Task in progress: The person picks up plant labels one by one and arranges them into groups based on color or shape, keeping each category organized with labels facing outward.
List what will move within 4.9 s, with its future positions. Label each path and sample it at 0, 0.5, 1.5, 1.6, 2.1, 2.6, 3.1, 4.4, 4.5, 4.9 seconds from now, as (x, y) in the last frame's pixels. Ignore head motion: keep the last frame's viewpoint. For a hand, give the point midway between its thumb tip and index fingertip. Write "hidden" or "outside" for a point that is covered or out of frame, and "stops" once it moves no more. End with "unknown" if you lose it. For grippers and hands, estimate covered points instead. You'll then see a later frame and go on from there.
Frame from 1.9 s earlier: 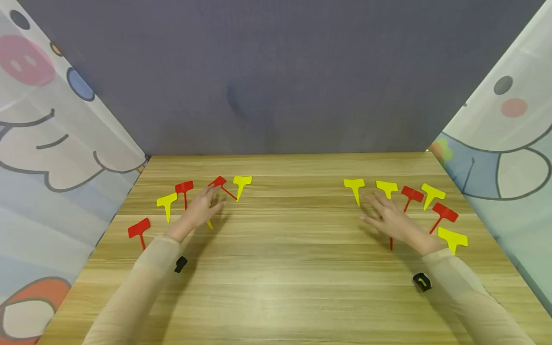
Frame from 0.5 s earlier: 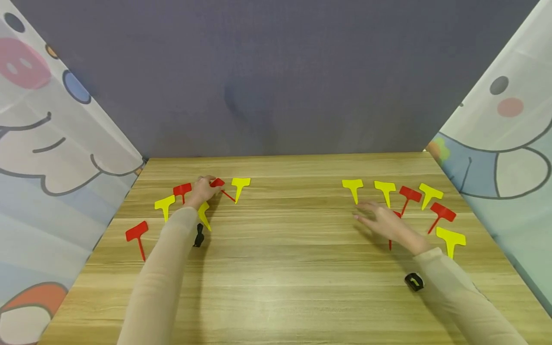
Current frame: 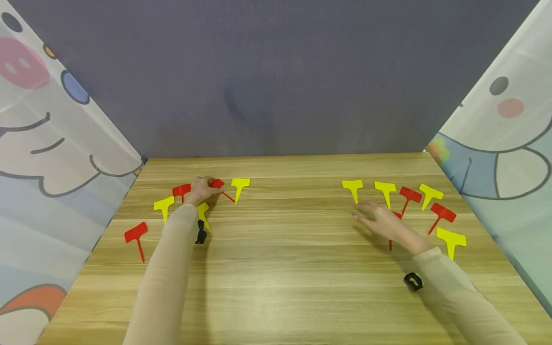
red T-shaped plant label: (219, 187) (219, 186) (218, 186) (219, 186) (217, 183) (227, 182) (250, 188) (271, 206) stops
left hand: (213, 185) (213, 185) (212, 183) (212, 183) (208, 176) (220, 175) (244, 181) (270, 197) stops
right hand: (358, 214) (356, 214) (350, 207) (349, 206) (348, 205) (346, 204) (343, 203) stops

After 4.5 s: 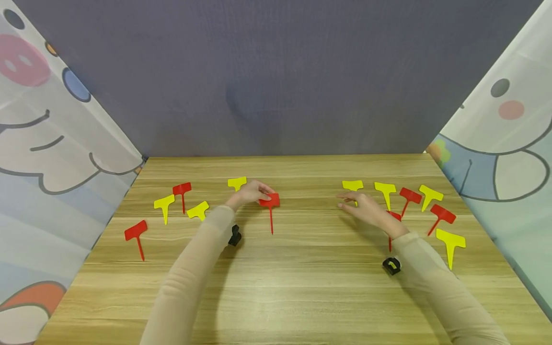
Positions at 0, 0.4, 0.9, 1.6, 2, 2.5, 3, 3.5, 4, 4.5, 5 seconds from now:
red T-shaped plant label: (395, 217) (395, 217) (395, 217) (395, 217) (395, 217) (395, 217) (395, 217) (395, 217) (382, 217) stops
left hand: (271, 197) (273, 199) (273, 200) (274, 198) (273, 205) (272, 215) stops
right hand: (340, 202) (340, 202) (339, 202) (341, 201) (354, 201) (369, 205) (384, 211) (390, 215) (393, 220) stops

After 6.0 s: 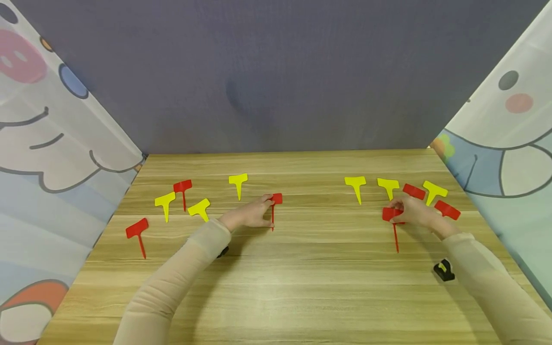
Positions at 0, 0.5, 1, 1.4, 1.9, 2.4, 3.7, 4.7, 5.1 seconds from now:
red T-shaped plant label: (393, 218) (393, 218) (388, 217) (371, 211) (344, 208) (331, 206) (299, 200) (296, 201) (295, 201)
right hand: (395, 218) (392, 217) (386, 211) (371, 201) (345, 198) (332, 197) (299, 191) (295, 193) (294, 195)

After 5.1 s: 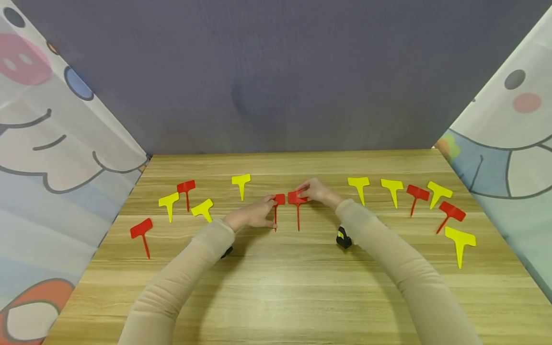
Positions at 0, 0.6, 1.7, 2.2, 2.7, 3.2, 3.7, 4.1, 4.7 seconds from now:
right hand: (297, 195) (295, 196) (296, 193) (312, 191) (330, 191) (352, 191) (376, 189) (395, 188) (413, 189)

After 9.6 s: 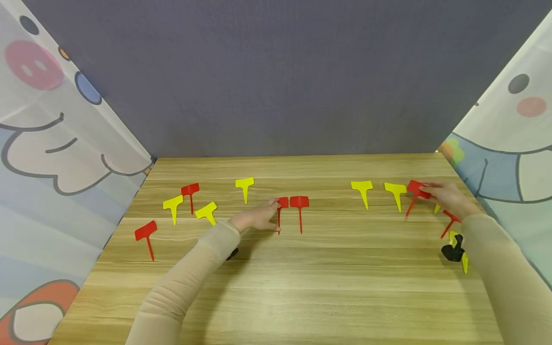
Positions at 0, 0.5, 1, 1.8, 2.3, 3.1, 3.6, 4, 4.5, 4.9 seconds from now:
red T-shaped plant label: (417, 194) (395, 192) (369, 192) (338, 196) (328, 199) (322, 203) stops
right hand: (425, 186) (401, 184) (373, 183) (341, 189) (330, 191) (322, 196) (320, 198) stops

